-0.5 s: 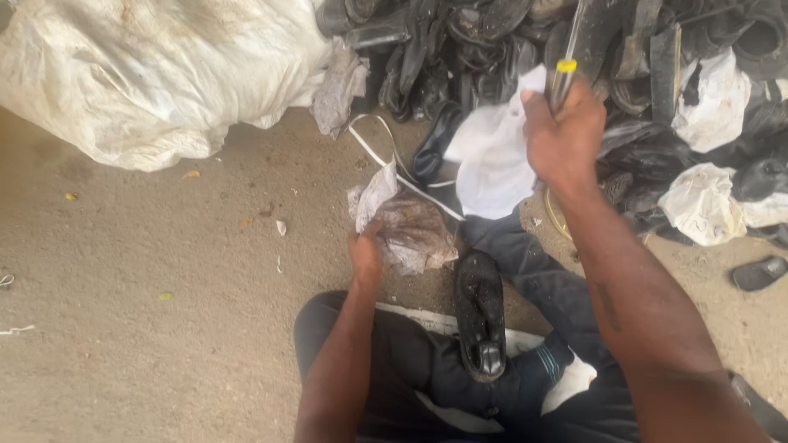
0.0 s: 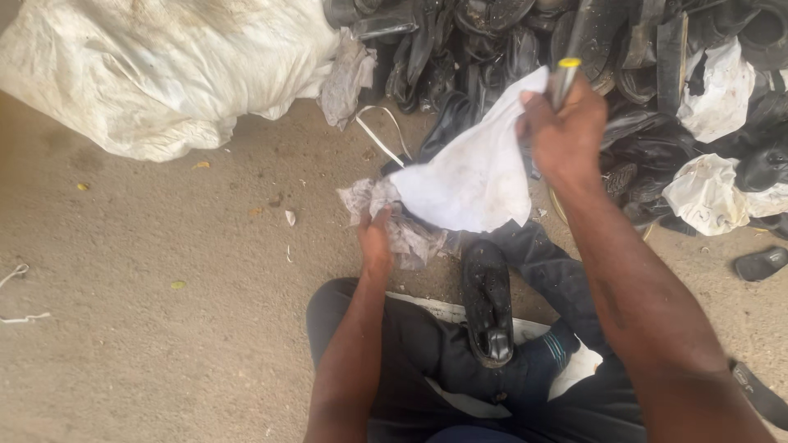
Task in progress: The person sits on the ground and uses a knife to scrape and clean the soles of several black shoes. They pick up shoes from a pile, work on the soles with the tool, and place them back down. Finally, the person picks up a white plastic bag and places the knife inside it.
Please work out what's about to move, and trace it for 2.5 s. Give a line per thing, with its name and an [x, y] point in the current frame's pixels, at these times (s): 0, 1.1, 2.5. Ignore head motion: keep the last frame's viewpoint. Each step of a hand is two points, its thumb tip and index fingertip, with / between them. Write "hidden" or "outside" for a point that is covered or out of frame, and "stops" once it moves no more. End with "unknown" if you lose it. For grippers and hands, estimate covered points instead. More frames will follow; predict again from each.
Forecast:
knife tool with yellow-tipped handle: [570, 59] [443, 187] [548, 277]
white cloth piece: [474, 172] [361, 205] [433, 362]
crumpled dirty rag: [392, 224] [299, 208] [459, 294]
white strap: [387, 150] [381, 158] [554, 320]
left hand: [387, 209]/[374, 203] [334, 222]/[320, 214] [427, 315]/[443, 297]
right hand: [539, 86]/[544, 85] [443, 189]/[439, 168] [536, 291]/[534, 265]

